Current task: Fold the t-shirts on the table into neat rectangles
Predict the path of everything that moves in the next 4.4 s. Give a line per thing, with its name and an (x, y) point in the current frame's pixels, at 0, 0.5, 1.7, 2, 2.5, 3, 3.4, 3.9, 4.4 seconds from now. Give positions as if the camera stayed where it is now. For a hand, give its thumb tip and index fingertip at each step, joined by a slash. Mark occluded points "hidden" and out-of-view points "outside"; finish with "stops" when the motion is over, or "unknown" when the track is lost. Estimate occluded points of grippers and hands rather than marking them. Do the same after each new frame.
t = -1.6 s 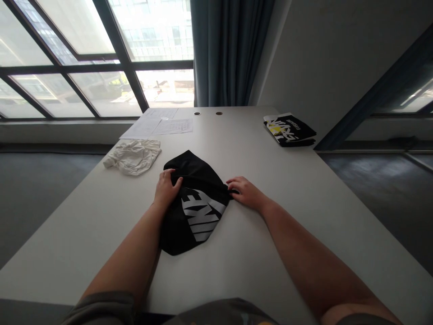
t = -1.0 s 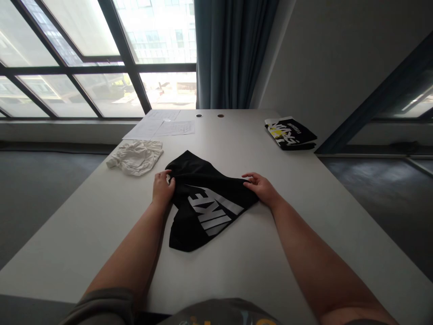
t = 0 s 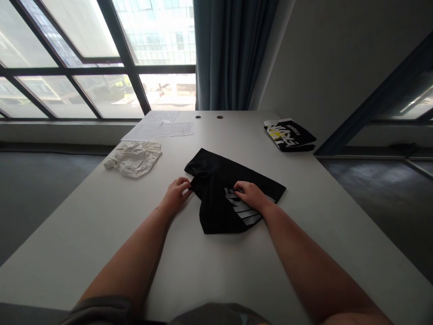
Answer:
black Nike t-shirt: (230, 191) (227, 183) (226, 206) (226, 205) (235, 201) (223, 198) (221, 195) (220, 192) (221, 191)
left hand: (190, 190)/(190, 189) (182, 182)/(187, 176) (201, 199)/(201, 186) (200, 200)/(202, 186) (214, 202)/(213, 186) (193, 188)/(195, 176) (190, 176)/(191, 168) (188, 165)/(185, 159) (178, 159)/(173, 157)
right hand: (236, 192)/(234, 191) (241, 184)/(237, 176) (215, 224)/(217, 224) (231, 193)/(228, 181) (245, 182)/(250, 173) (246, 193)/(246, 181) (246, 183)/(247, 172) (250, 166)/(251, 162) (262, 161)/(266, 158)

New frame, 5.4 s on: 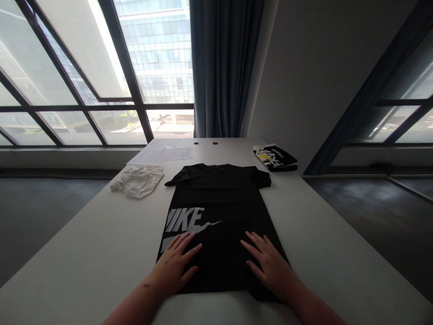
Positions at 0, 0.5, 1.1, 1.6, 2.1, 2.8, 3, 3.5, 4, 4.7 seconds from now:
black Nike t-shirt: (220, 220) (223, 233) (221, 233) (223, 233) (223, 233) (227, 232) (226, 231) (227, 231) (223, 229) (224, 228)
left hand: (193, 266)/(202, 244) (180, 294)/(192, 267) (214, 196)/(213, 187) (180, 182)/(175, 178) (187, 178)/(181, 174) (197, 180)/(193, 174) unknown
right hand: (248, 258)/(241, 240) (264, 274)/(260, 248) (225, 194)/(226, 185) (261, 183)/(267, 180) (275, 184)/(279, 183) (280, 185)/(280, 181) (262, 183)/(266, 178) (257, 182)/(262, 178) (210, 175)/(213, 170) (212, 176)/(216, 171)

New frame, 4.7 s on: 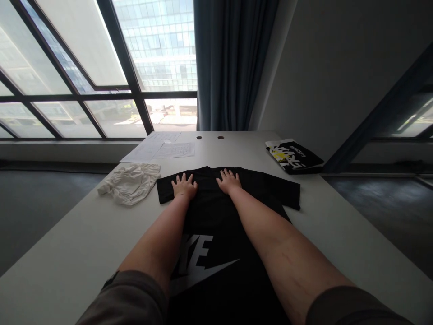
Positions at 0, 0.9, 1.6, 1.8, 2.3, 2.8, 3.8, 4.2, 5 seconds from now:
black Nike t-shirt: (230, 240) (234, 241) (232, 244) (234, 243) (232, 252) stops
left hand: (196, 182)/(192, 175) (199, 179)/(193, 173) (173, 193)/(172, 184) (161, 209)/(160, 197) (175, 215)/(177, 203) (160, 237)/(164, 221) (156, 229)/(159, 217) (156, 230)/(159, 218) (159, 234)/(167, 221)
right hand: (217, 178)/(221, 171) (271, 182)/(275, 176) (274, 180)/(272, 177) (285, 182)/(280, 177) (291, 224)/(286, 213) (309, 260)/(301, 241) (323, 247)/(325, 235) stops

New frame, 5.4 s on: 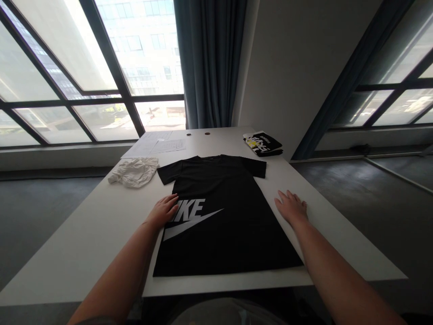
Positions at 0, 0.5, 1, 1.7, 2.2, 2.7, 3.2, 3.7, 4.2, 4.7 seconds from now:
left hand: (177, 206)/(180, 197) (179, 207)/(181, 199) (176, 207)/(181, 203) (178, 209)/(180, 203) (231, 185)/(227, 175) (207, 185)/(204, 177) (188, 193)/(183, 185) (178, 202)/(176, 189) (182, 206)/(182, 194) (182, 207)/(182, 194)
right hand: (277, 198)/(280, 192) (197, 204)/(197, 191) (195, 196)/(196, 187) unknown

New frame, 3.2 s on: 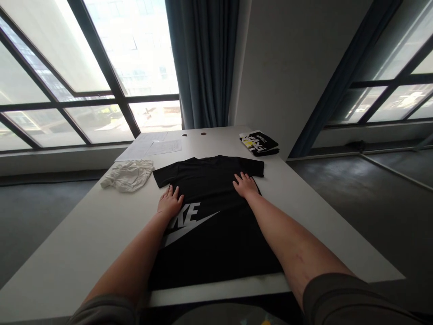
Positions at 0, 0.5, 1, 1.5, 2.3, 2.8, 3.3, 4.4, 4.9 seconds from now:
left hand: (183, 196)/(178, 188) (173, 206)/(171, 192) (177, 210)/(177, 197) (178, 211)/(177, 198) (175, 210)/(178, 199) (173, 205)/(173, 196) (173, 207)/(172, 196) (159, 207)/(157, 199) (159, 207)/(157, 199)
right hand: (234, 182)/(236, 175) (203, 186)/(206, 178) (192, 217)/(193, 203) (237, 197)/(239, 186) (184, 184)/(188, 178) (178, 184)/(181, 177) (221, 195)/(219, 189) (273, 201)/(271, 194) (273, 201)/(271, 194)

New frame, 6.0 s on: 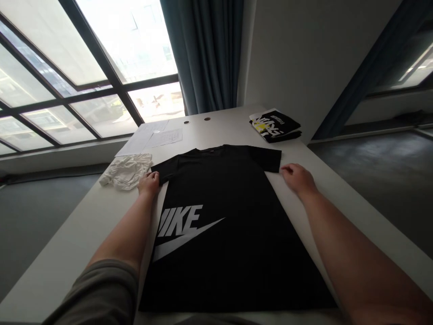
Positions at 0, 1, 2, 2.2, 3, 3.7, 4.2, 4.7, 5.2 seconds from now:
right hand: (285, 170)/(282, 169) (302, 162)/(298, 161) (291, 164)/(286, 164) (277, 170)/(275, 164) (275, 163)/(282, 163) (268, 157)/(267, 151) (238, 179)/(235, 167) (249, 166)/(246, 162) (244, 155)/(242, 149)

